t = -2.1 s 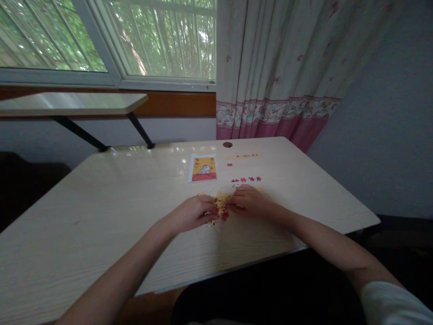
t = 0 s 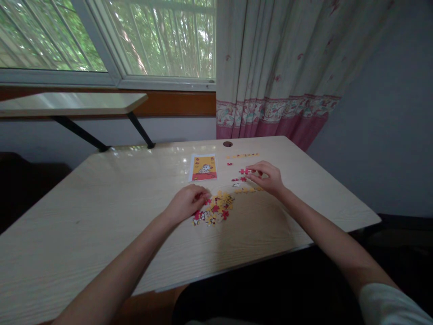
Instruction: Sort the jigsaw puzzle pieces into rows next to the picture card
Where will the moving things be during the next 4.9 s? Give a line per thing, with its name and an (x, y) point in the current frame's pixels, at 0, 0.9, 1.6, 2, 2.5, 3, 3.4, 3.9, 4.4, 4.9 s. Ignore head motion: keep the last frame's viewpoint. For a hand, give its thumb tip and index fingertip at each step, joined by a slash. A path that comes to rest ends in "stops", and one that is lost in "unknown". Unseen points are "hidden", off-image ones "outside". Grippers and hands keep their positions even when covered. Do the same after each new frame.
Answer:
red puzzle piece: (242, 172) (267, 176) stops
red puzzle piece: (208, 201) (207, 201) (207, 200) (208, 201) (207, 201) (207, 202) (213, 200) (220, 201) (239, 173) (240, 171)
left hand: (208, 196)/(208, 200) (206, 202)/(208, 200) (209, 203)/(208, 200) (208, 201)/(206, 201) (207, 200)/(206, 200) (206, 201)/(208, 202) (212, 200)/(212, 202) (219, 204)/(216, 194) (195, 188)/(197, 187) (198, 195)/(200, 194)
right hand: (247, 176)/(246, 170) (270, 179)/(269, 177) (268, 179)/(268, 177) (268, 179)/(269, 177) (241, 192)/(240, 192) (226, 207)/(223, 204) (224, 204)/(222, 200) (224, 205)/(224, 201) (242, 177)/(242, 173) (245, 174)/(245, 170)

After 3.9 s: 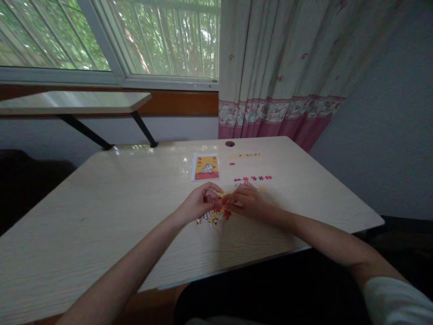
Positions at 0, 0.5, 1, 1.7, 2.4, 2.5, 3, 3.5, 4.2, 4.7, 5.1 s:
red puzzle piece: (223, 200) (242, 173) (243, 171) (277, 176) stops
white and yellow puzzle piece: hidden (204, 195) (204, 195) (204, 195) (205, 195) (205, 195) (206, 197) (213, 192) (222, 193) (223, 194) (233, 185)
left hand: (222, 204)/(219, 194) (197, 187)/(200, 186) (200, 194)/(203, 193) (199, 196)/(200, 196) (201, 200)/(201, 197) (201, 199)/(202, 198) (201, 199)/(204, 198) (213, 195)/(209, 194) (223, 197)/(219, 185) (222, 198)/(219, 185) (205, 190)/(207, 187)
right hand: (227, 205)/(226, 201) (245, 177)/(244, 173) (248, 174)/(247, 170) (279, 178)/(279, 178) (280, 179)/(279, 176) (280, 179)/(278, 177) (280, 179)/(279, 178) (253, 176)/(251, 175) (224, 204)/(223, 197) (226, 201)/(227, 194) (235, 188)/(235, 183)

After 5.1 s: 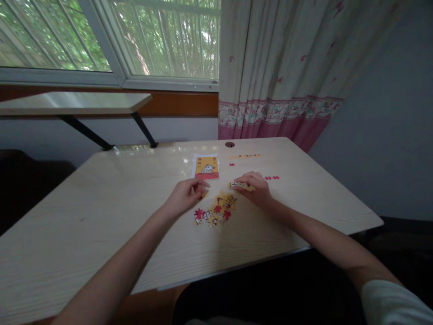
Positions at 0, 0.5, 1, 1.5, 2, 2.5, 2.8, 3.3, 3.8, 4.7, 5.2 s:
white and yellow puzzle piece: (233, 185) (237, 181) (253, 175) (273, 189) stops
yellow puzzle piece: (204, 194) (204, 194) (204, 194) (204, 194) (204, 194) (204, 195) (204, 195) (218, 195) (223, 188) (219, 191) (220, 189)
left hand: (205, 190)/(207, 188) (200, 191)/(201, 190) (199, 192)/(200, 190) (200, 193)/(200, 190) (201, 194)/(200, 191) (201, 197)/(202, 195) (202, 197)/(203, 196) (217, 196)/(215, 197) (214, 194)/(217, 193) (218, 199)/(216, 201) (217, 192)/(215, 193)
right hand: (234, 188)/(235, 183) (238, 185)/(239, 180) (254, 178)/(253, 174) (276, 193)/(275, 189) (273, 191)/(273, 189) (271, 187)/(270, 186) (249, 190)/(247, 190) (222, 198)/(221, 197) (225, 188)/(227, 188) (222, 194)/(221, 191) (221, 195)/(223, 187)

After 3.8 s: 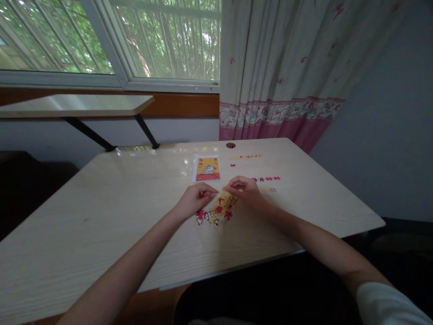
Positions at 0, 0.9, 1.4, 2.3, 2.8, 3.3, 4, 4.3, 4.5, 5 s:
yellow puzzle piece: (225, 189) (220, 191) (221, 190) (244, 170) (242, 173) (258, 152) (265, 155) stops
left hand: (215, 195)/(218, 194) (219, 200)/(218, 201) (218, 192)/(216, 193) (206, 192)/(207, 191) (208, 195)/(212, 192) (210, 195)/(212, 193) (213, 195)/(213, 194) (214, 194)/(213, 196) (217, 189)/(213, 188) (223, 193)/(220, 193)
right hand: (226, 189)/(228, 188) (223, 195)/(222, 191) (222, 195)/(224, 188) (245, 173)/(245, 166) (243, 177)/(242, 170) (258, 157)/(259, 151) (266, 157)/(266, 155) (266, 158)/(266, 153) (255, 159)/(253, 154) (226, 193)/(226, 192)

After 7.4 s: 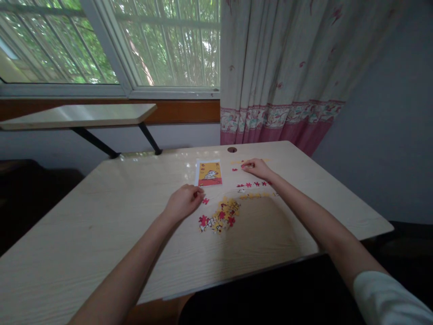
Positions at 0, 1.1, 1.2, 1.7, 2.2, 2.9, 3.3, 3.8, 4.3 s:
red puzzle piece: (206, 200) (207, 200) (207, 200) (218, 200) (221, 200) (248, 168) stops
left hand: (202, 195)/(202, 195) (206, 202)/(209, 200) (206, 202)/(210, 200) (219, 201)/(216, 192) (219, 203)/(217, 193) (209, 199)/(209, 202) (208, 200)/(210, 203) (210, 201)/(211, 204) (215, 204)/(216, 205)
right hand: (244, 169)/(243, 166) (228, 201)/(224, 198) (228, 202)/(223, 199) (224, 205)/(222, 200) (225, 203)/(224, 198) (251, 172)/(250, 167) (249, 173)/(249, 168) (249, 168)/(249, 164) (249, 170)/(249, 168)

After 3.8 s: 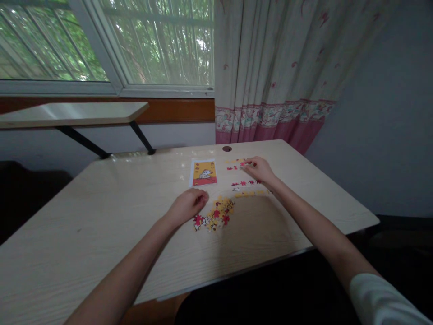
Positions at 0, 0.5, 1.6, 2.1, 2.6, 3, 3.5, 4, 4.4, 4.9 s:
yellow, white and black puzzle piece: hidden hidden (225, 198) (227, 195) (221, 194) (219, 194) (235, 172) (236, 171) (242, 171) (249, 184)
left hand: (205, 200)/(206, 204) (210, 203)/(211, 204) (218, 216)/(221, 210) (227, 225)/(233, 220) (218, 200)/(218, 201) (215, 198)/(214, 200) (221, 210)/(223, 208) (223, 224)/(227, 223) stops
right hand: (244, 166)/(244, 163) (244, 168)/(244, 167) (230, 202)/(226, 198) (227, 196)/(228, 195) (223, 194)/(222, 188) (222, 199)/(221, 192) (235, 178)/(234, 173) (238, 176)/(237, 171) (243, 175)/(243, 171) (251, 186)/(250, 184)

